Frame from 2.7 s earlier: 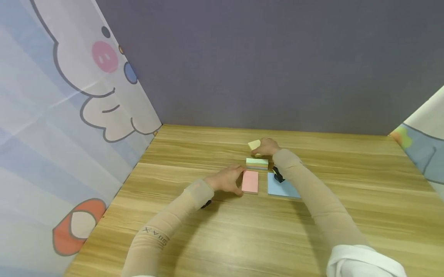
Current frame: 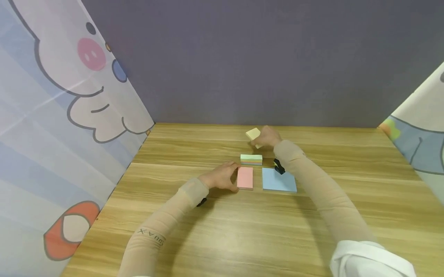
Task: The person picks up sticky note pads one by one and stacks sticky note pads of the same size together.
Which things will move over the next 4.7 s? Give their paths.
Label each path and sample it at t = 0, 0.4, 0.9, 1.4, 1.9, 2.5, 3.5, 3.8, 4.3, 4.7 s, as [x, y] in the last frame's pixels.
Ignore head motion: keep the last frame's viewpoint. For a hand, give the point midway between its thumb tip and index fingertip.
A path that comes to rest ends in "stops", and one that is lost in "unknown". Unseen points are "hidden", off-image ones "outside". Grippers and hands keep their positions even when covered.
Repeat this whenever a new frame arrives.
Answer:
yellow sticky note pad: [255, 136] [258, 134] [259, 132] [262, 133] [260, 135] [260, 146] [253, 168] [251, 170] stops
right hand: [257, 142] [260, 140] [261, 138] [264, 140] [261, 139] [262, 150] [256, 175] [253, 179] [250, 180] [249, 181]

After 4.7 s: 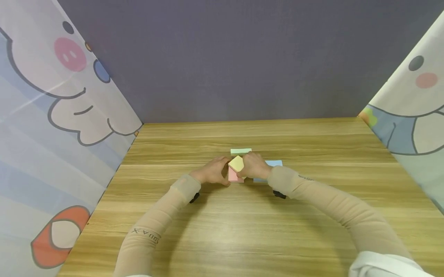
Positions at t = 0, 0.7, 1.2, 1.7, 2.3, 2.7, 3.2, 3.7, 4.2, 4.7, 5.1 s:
left hand: [231, 173] [231, 174] [232, 175] [230, 168] [233, 168] [234, 168] [234, 166] [233, 166] [231, 163] [232, 170] [234, 172]

